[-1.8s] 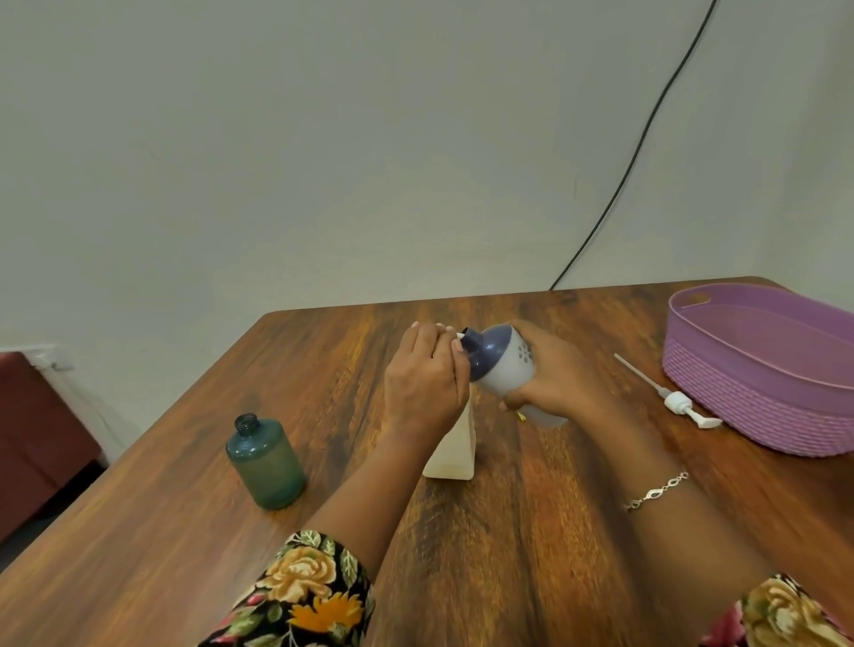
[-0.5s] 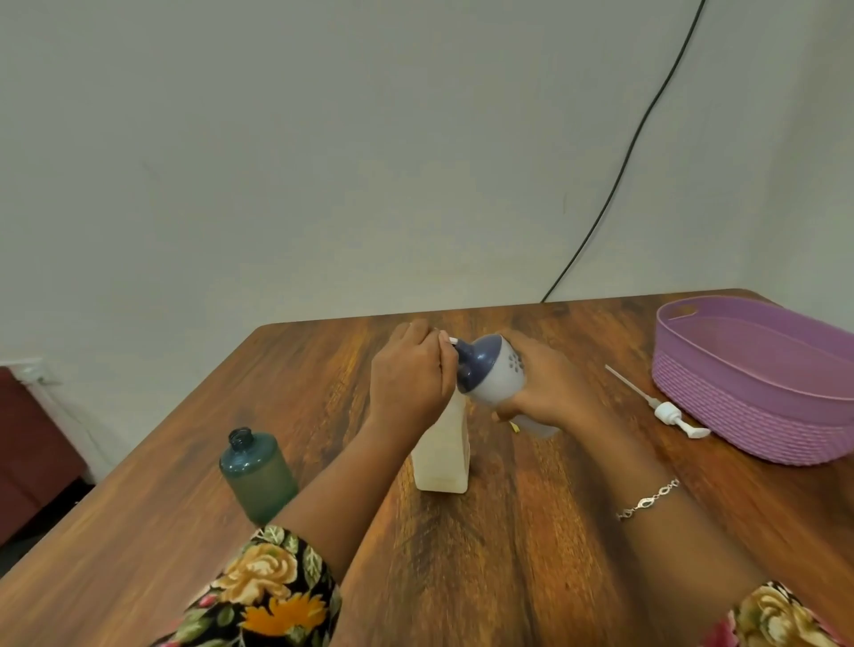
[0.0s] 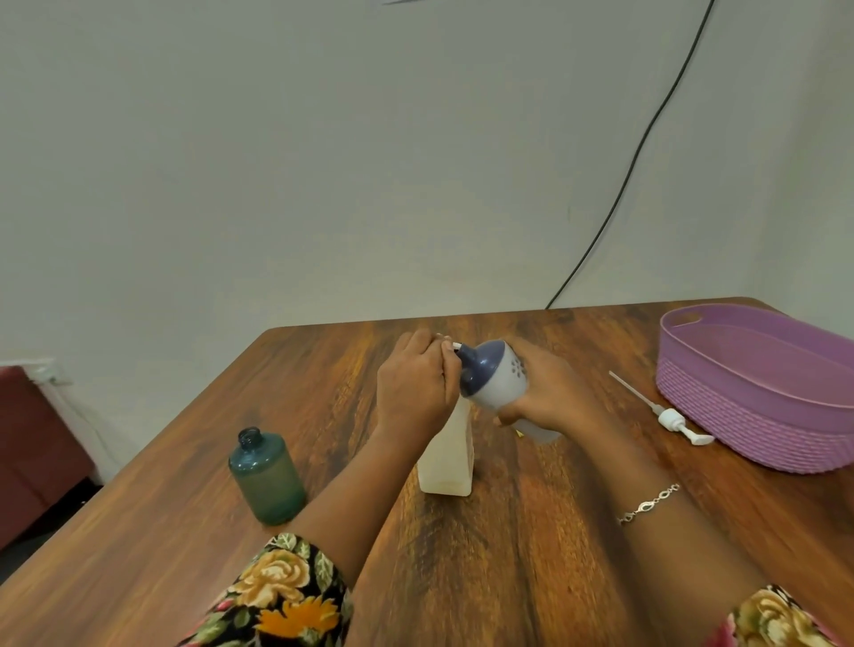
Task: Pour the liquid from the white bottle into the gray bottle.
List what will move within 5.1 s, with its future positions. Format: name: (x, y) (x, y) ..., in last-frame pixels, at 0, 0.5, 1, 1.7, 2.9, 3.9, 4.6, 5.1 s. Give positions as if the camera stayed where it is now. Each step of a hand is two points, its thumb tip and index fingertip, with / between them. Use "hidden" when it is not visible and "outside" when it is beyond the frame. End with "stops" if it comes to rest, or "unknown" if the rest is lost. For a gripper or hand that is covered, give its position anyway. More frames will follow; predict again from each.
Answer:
gray bottle with purple top: (503, 383) (503, 385) (502, 383) (500, 384) (497, 382) (510, 396) (523, 419) (467, 448)
white rectangular pump bottle: (447, 444) (448, 445) (449, 447) (450, 449) (449, 446) (419, 432) stops
left hand: (443, 341)/(445, 357) (439, 342)/(447, 359) (438, 339)/(447, 359) (440, 347)/(449, 365) (434, 333)/(443, 357) (475, 363)/(442, 326) (534, 408)/(489, 369) (490, 438)/(443, 393)
right hand: (492, 417)/(492, 344) (491, 416)/(490, 345) (493, 416)/(493, 345) (492, 415)/(494, 342) (488, 416)/(487, 342) (490, 423)/(499, 359) (512, 433)/(521, 371) (462, 471)/(475, 394)

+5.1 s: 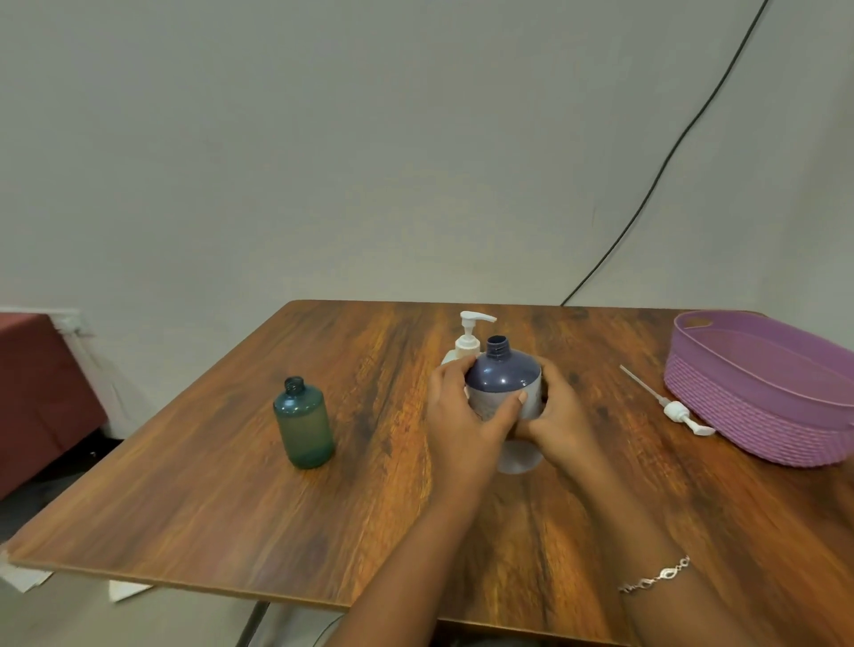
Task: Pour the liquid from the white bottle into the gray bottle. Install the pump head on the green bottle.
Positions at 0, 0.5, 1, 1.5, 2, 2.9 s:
gray bottle with purple top: (506, 398) (416, 409) (382, 407) (376, 409) (378, 410) (371, 417)
left hand: (524, 393)/(485, 351) (423, 407)/(388, 366) (387, 405)/(361, 368) (380, 409)/(359, 374) (381, 409)/(347, 371) (526, 444)/(488, 394)
right hand: (490, 426)/(507, 360) (394, 437)/(420, 374) (366, 421)/(386, 372) (360, 418)/(378, 379) (364, 420)/(388, 377) (503, 450)/(503, 406)

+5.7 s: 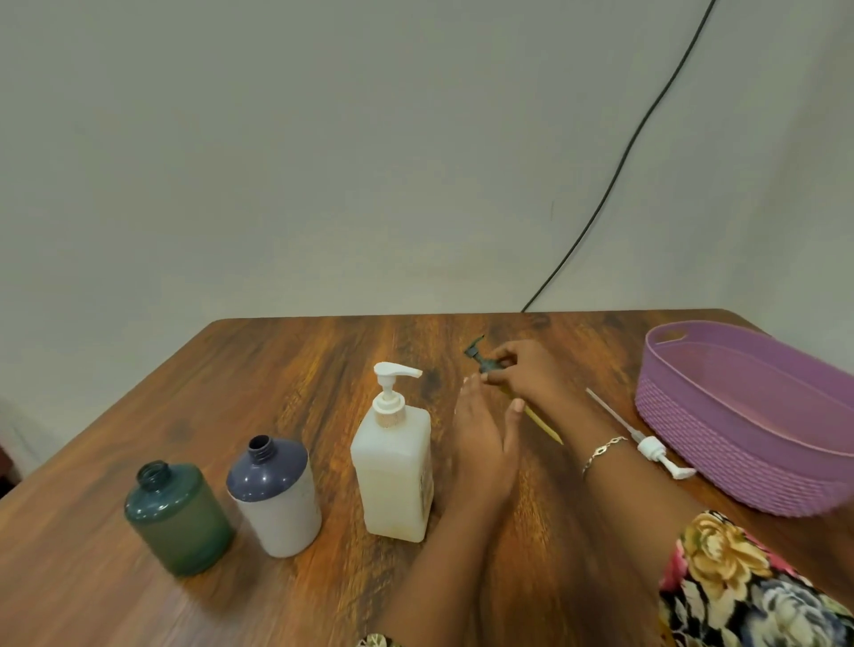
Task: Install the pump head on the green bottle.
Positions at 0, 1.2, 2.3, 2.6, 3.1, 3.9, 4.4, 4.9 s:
green pump head with yellow tube: (490, 365) (254, 336) (126, 397) (137, 423) (141, 464) (150, 465) stops
left hand: (520, 394)/(473, 364) (250, 457)/(207, 402) (213, 483)/(175, 456) (209, 485)/(173, 460) (200, 490)/(169, 456) (205, 488)/(168, 459) stops
right hand: (481, 377)/(484, 364) (235, 359)/(244, 321) (107, 413)/(135, 378) (119, 439)/(139, 404) (131, 484)/(143, 458) (146, 482)/(151, 446) (149, 486)/(148, 450) (155, 485)/(146, 447)

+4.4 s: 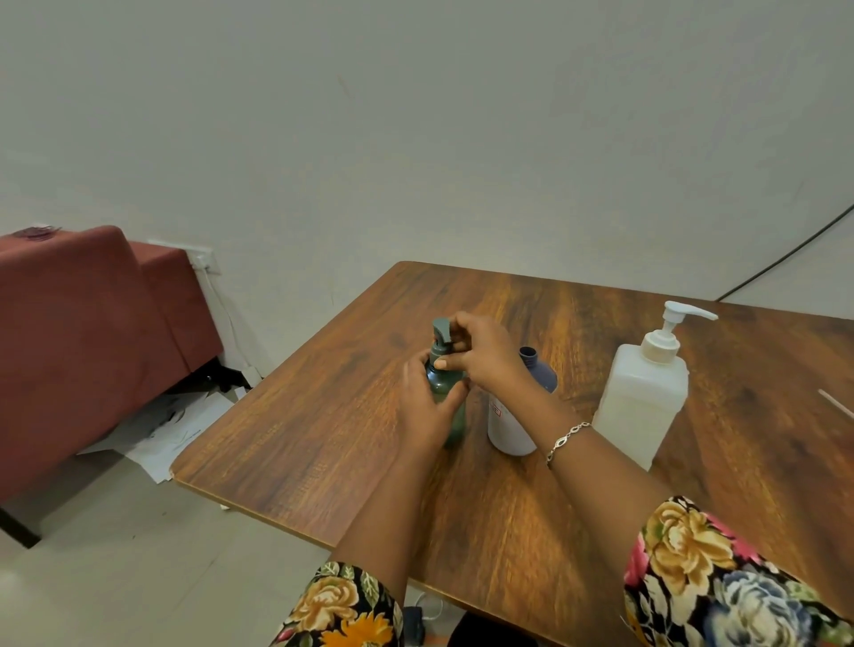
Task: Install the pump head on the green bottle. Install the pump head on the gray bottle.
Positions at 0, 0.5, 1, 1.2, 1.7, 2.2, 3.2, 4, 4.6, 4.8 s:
left hand: (467, 378)/(438, 350) (468, 377)/(440, 351) (466, 376)/(440, 351) (464, 380)/(439, 349) (461, 381)/(439, 353) (459, 384)/(439, 351) (458, 383)/(441, 350) (454, 384)/(405, 339) (667, 488)/(646, 411) (750, 508)/(741, 431)
right hand: (435, 363)/(436, 336) (437, 364)/(429, 335) (431, 359)/(428, 333) (420, 363)/(434, 334) (419, 358)/(437, 334) (430, 361)/(443, 338) (427, 360)/(429, 338) (459, 367)/(470, 327) (660, 468)/(639, 422) (752, 488)/(727, 436)

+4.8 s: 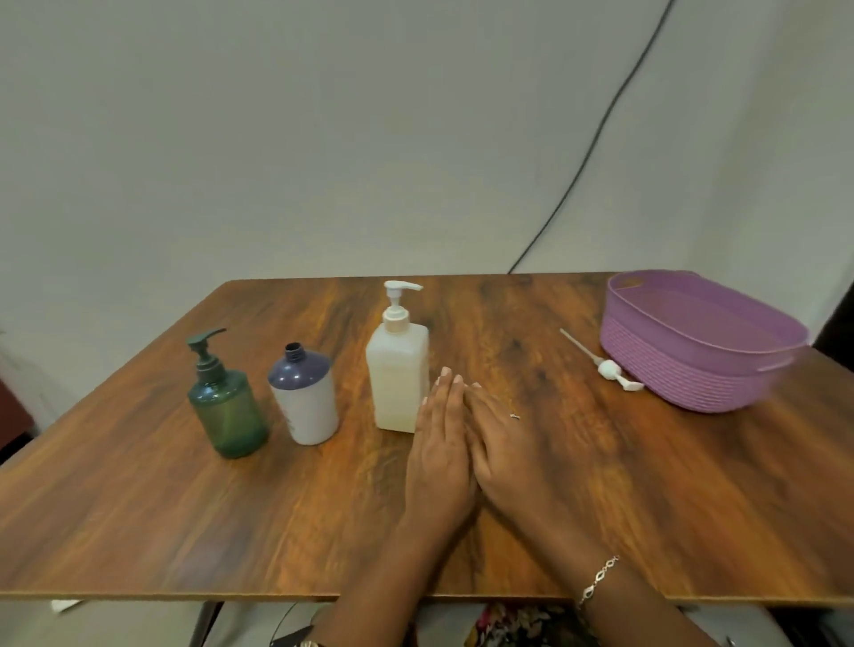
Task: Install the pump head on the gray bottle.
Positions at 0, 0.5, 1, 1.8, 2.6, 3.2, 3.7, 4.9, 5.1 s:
white pump head with clear tube: (608, 370) (608, 370) (596, 353) (582, 357) (555, 326) (446, 332) (320, 251) (304, 345) (303, 346)
left hand: (479, 434)/(456, 374) (589, 415)/(555, 356) (598, 400)/(571, 352) (590, 390)/(564, 346) (540, 384)/(512, 341) (387, 390)/(347, 362) (335, 364)/(270, 343) (323, 372)/(287, 353) (323, 371)/(287, 354)
right hand: (460, 417)/(446, 381) (604, 388)/(596, 367) (606, 357)/(599, 347) (588, 366)/(573, 339) (549, 322)/(550, 307) (434, 330)/(432, 321) (301, 246)/(305, 230) (289, 345)/(289, 331) (287, 348)/(290, 336)

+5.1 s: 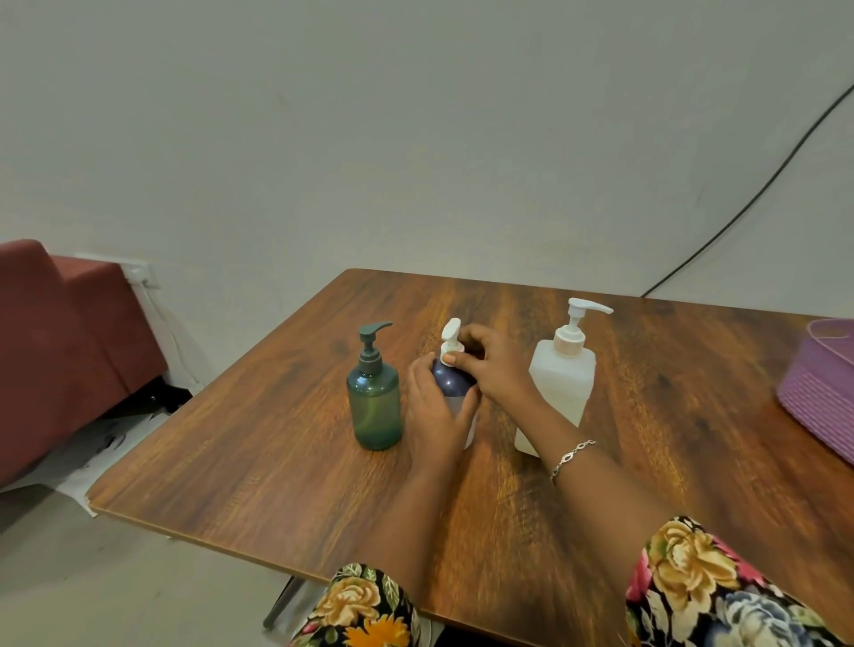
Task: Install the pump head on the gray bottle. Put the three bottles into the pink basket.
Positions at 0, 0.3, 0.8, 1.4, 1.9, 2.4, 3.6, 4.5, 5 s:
left hand: (479, 382)/(435, 356) (480, 384)/(438, 358) (480, 384)/(438, 357) (480, 384)/(436, 358) (481, 383)/(437, 355) (478, 385)/(440, 358) (470, 386)/(439, 353) (577, 394)/(542, 357) (565, 374)/(554, 364)
right hand: (442, 352)/(445, 340) (443, 351)/(449, 329) (443, 351)/(446, 329) (449, 359)/(446, 329) (444, 356)/(441, 330) (439, 355)/(449, 336) (435, 366)/(443, 334) (593, 388)/(617, 343) (552, 392)/(579, 344)

